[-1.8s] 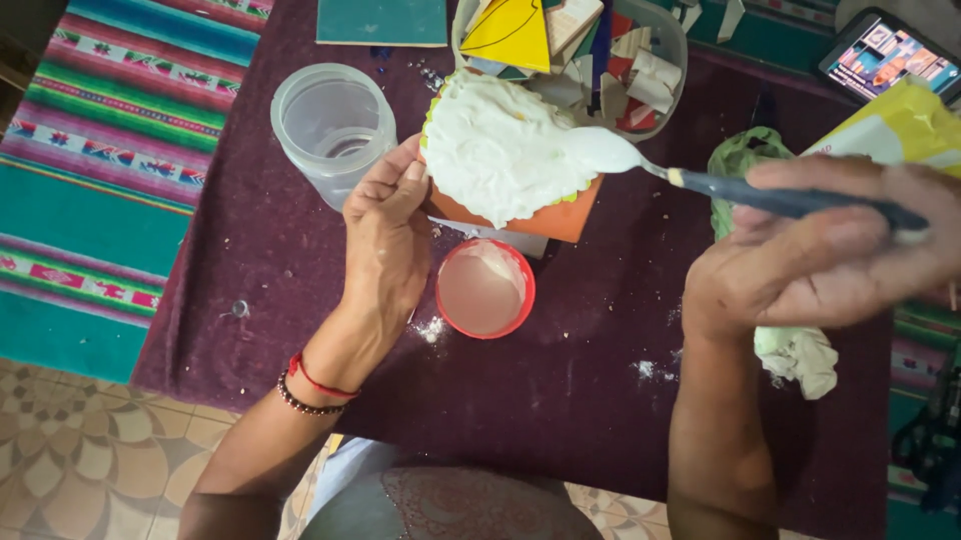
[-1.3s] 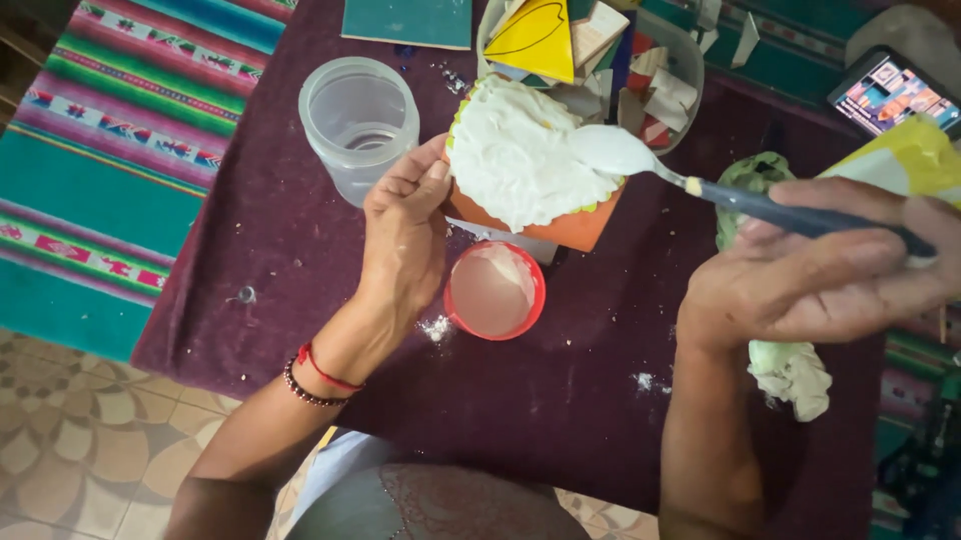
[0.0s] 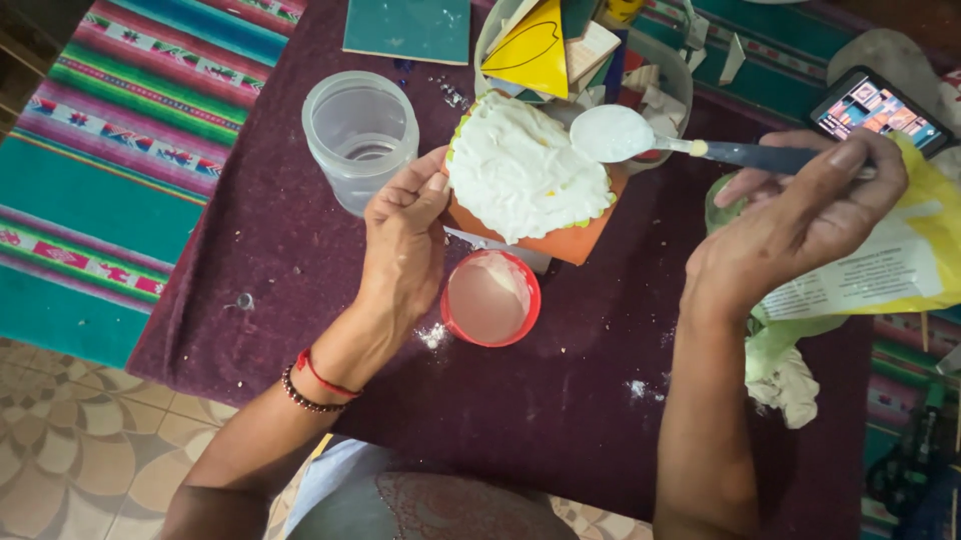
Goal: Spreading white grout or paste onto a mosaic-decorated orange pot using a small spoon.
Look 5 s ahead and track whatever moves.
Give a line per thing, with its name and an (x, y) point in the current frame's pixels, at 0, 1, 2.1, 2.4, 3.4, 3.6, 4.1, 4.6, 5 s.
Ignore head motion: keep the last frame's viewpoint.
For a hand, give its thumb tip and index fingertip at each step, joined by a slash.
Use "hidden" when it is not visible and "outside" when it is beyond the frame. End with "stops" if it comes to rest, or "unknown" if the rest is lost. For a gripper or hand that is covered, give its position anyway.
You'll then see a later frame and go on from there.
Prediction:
orange mosaic pot: (532, 177) (530, 174) (557, 174) (561, 172) (549, 163) (539, 160) (538, 158) (530, 153) (525, 141)
spoon with blue handle: (709, 150) (664, 149) (635, 140) (638, 140) (663, 125) (647, 116) (647, 70) (617, 93) (607, 106)
left hand: (448, 177)/(458, 148) (447, 172)/(450, 138) (430, 109)/(522, 129) (506, 152)/(537, 136) (560, 168)/(561, 155) (534, 173)/(532, 157) (463, 205)/(459, 183) (456, 210)/(449, 183) (515, 190)/(511, 154)
right hand: (860, 153)/(844, 133) (777, 148)/(746, 137) (730, 175)/(694, 154) (726, 170)/(691, 148) (768, 163)/(734, 131) (771, 155)/(738, 128) (687, 155)/(701, 142) (683, 192)/(653, 182) (562, 219)/(583, 181)

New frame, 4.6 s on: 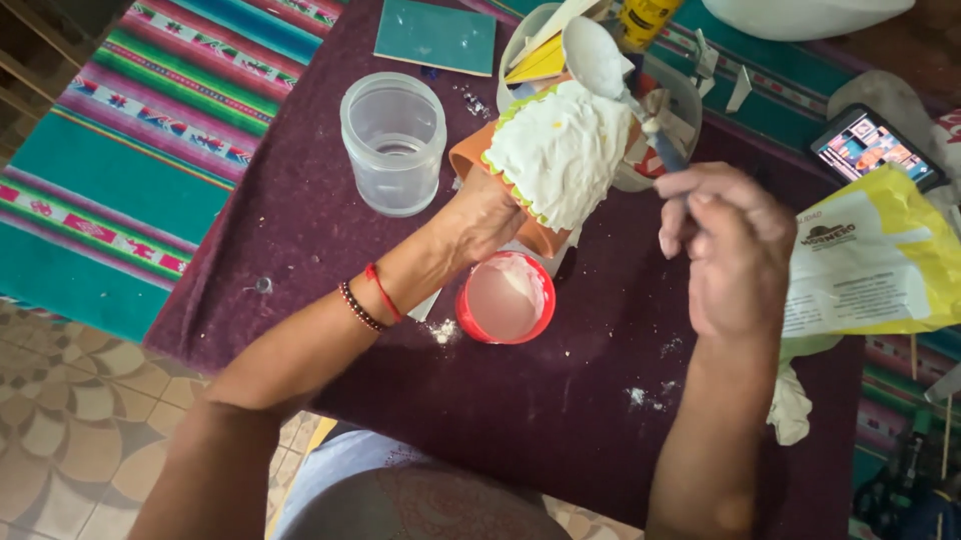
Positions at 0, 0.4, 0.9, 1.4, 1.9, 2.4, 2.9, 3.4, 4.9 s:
orange mosaic pot: (544, 165) (543, 152) (532, 137) (531, 143) (532, 140) (532, 138) (555, 140) (567, 156) (561, 158)
spoon with blue handle: (638, 108) (631, 118) (666, 127) (651, 125) (682, 112) (661, 113) (714, 112) (740, 120) (743, 95)
left hand: (469, 214)/(464, 188) (530, 197)/(528, 163) (538, 187)/(543, 154) (556, 203)/(569, 188) (594, 198)/(592, 183) (593, 215)/(592, 200) (640, 241)/(630, 234) (506, 309)/(561, 301) (509, 147)/(528, 128)
right hand: (695, 203)/(667, 192) (580, 222)/(604, 185) (589, 207)/(639, 240) (618, 199)/(630, 232) (631, 187)/(631, 209) (642, 185)/(630, 207) (650, 182)/(653, 207) (673, 183)/(674, 198) (672, 155)/(693, 154)

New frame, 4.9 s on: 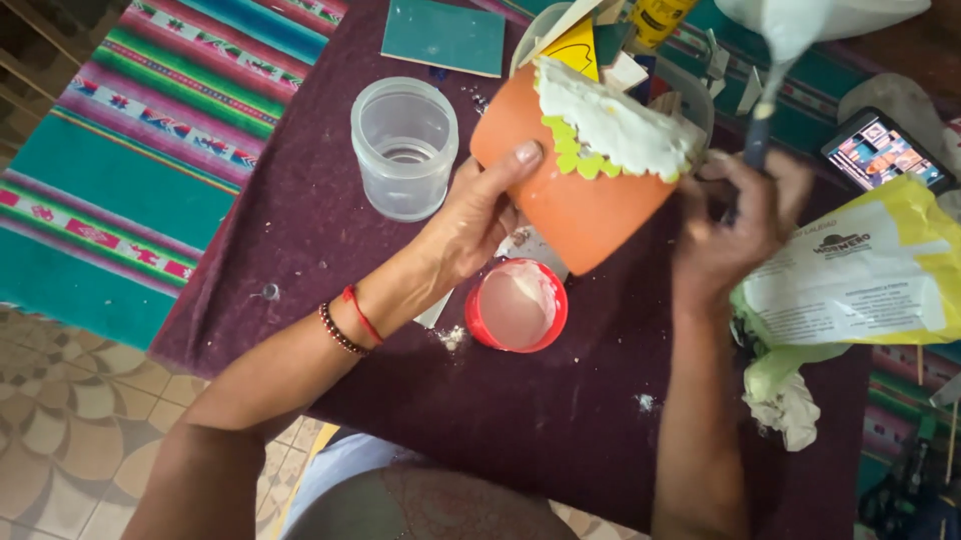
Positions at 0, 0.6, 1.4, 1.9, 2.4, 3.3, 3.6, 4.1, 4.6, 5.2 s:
orange mosaic pot: (583, 162) (558, 184) (546, 184) (519, 181) (545, 222) (504, 211) (482, 205) (521, 201) (553, 191) (546, 194)
spoon with blue handle: (767, 98) (662, 248) (562, 287) (553, 287) (553, 287) (553, 287) (553, 287) (553, 287) (559, 293) (572, 318)
clear plastic jar: (405, 147) (405, 147) (405, 147) (405, 147) (388, 153) (333, 121) (300, 109) (316, 135) stops
left hand: (533, 152)/(548, 130) (522, 192)/(496, 152) (508, 188)/(509, 149) (507, 192)/(492, 155) (508, 202)/(483, 160) (477, 203)/(396, 131) (459, 199)/(379, 135) (485, 209)/(423, 145) (515, 206)/(477, 154) (510, 209)/(467, 157)
right hand: (696, 159)/(719, 159) (701, 278)/(740, 268) (594, 271)/(604, 263) (512, 188)/(521, 171) (429, 160)/(431, 157) (375, 118)/(387, 116) (337, 116)/(357, 121) (454, 135)/(441, 116) (641, 283)/(640, 266) (580, 333)/(576, 318)

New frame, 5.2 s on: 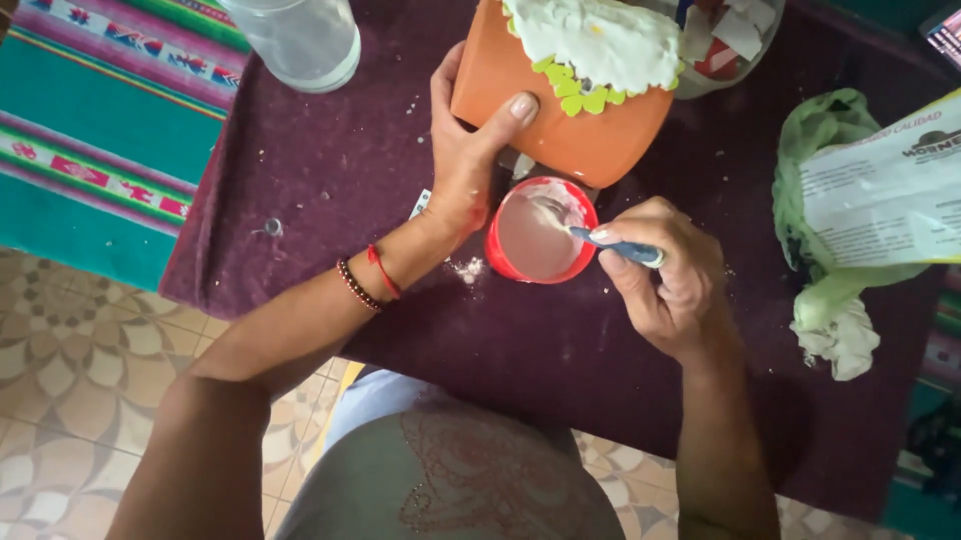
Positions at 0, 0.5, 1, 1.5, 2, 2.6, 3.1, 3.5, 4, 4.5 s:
orange mosaic pot: (568, 87) (577, 95) (556, 85) (565, 79) (568, 90) (584, 101) (611, 109) (615, 115) (615, 108) (624, 102)
spoon with blue handle: (598, 239) (609, 249) (621, 229) (659, 206) (748, 66) (733, 71) (747, 80) (745, 77) (743, 66) (748, 67)
left hand: (523, 105)/(472, 48) (545, 128)/(473, 46) (510, 96)/(465, 63) (521, 98)/(473, 61) (524, 93)/(473, 43) (552, 131)/outside (570, 146)/(526, 4) (561, 147)/(544, 21) (551, 163)/(572, 46) (557, 152)/(579, 57)
right hand: (606, 251)/(602, 234) (653, 231)/(636, 234) (691, 212)/(666, 226) (770, 198)/(730, 219) (903, 69)/(843, 104) (877, 70)/(816, 94) (905, 77)/(836, 99) (905, 71)/(836, 92) (887, 65)/(823, 100) (900, 68)/(845, 90)

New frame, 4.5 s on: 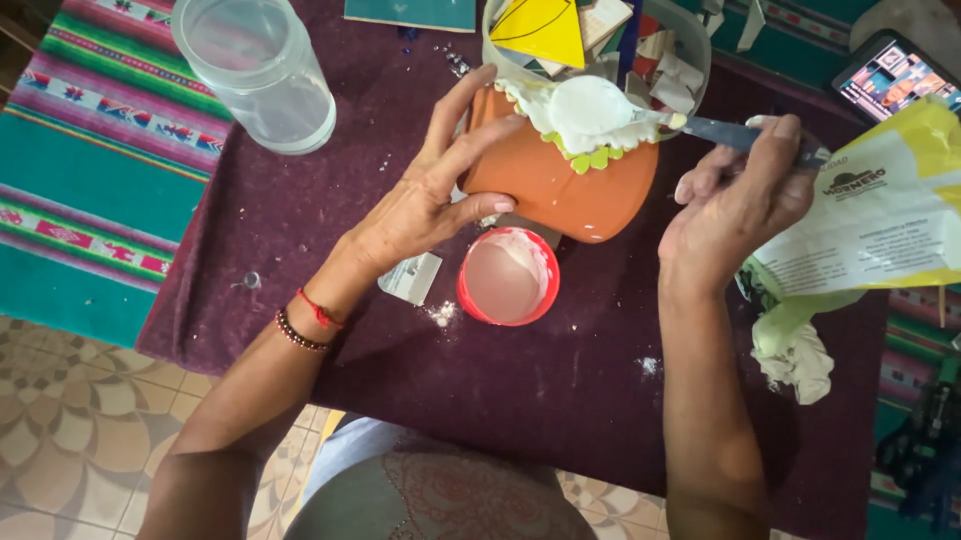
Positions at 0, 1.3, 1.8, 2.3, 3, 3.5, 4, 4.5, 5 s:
spoon with blue handle: (679, 123) (699, 119) (708, 117) (705, 120) (670, 121) (707, 126) (738, 122) (746, 125) (760, 136)
left hand: (509, 203)/(521, 123) (500, 183)/(519, 131) stops
right hand: (787, 127)/(749, 144) (816, 133)/(778, 136) (830, 137)/(782, 133) (815, 140)/(780, 137) (777, 137)/(741, 134) (829, 139)/(779, 143) (857, 150)/(809, 148) (859, 161)/(819, 149) (871, 176)/(815, 165)

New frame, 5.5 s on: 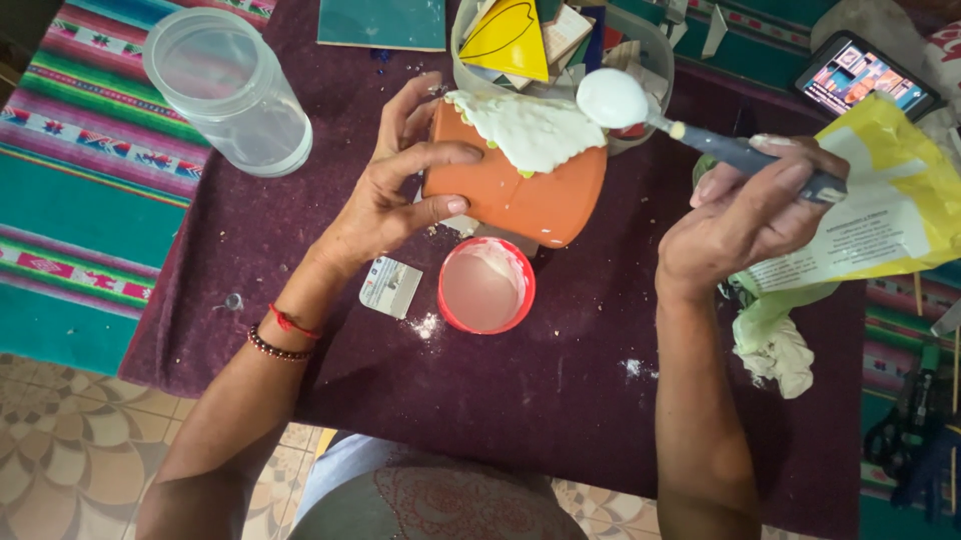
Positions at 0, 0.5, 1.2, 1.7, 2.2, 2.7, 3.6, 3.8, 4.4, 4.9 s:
spoon with blue handle: (697, 138) (690, 147) (607, 145) (599, 157) (582, 170) (574, 178) (576, 199) (583, 199) (603, 210) (613, 209)
left hand: (464, 206)/(471, 165) (465, 209)/(472, 169) (474, 221)/(488, 174) (487, 226)/(499, 175) stops
right hand: (799, 167)/(761, 162) (797, 172)/(740, 176) (693, 169)/(683, 156) (687, 191)/(677, 172) (655, 215)/(652, 194) (634, 226)/(639, 199) (635, 258)/(642, 232) (648, 252)/(650, 230) (677, 257)/(670, 237) (691, 255)/(686, 231)

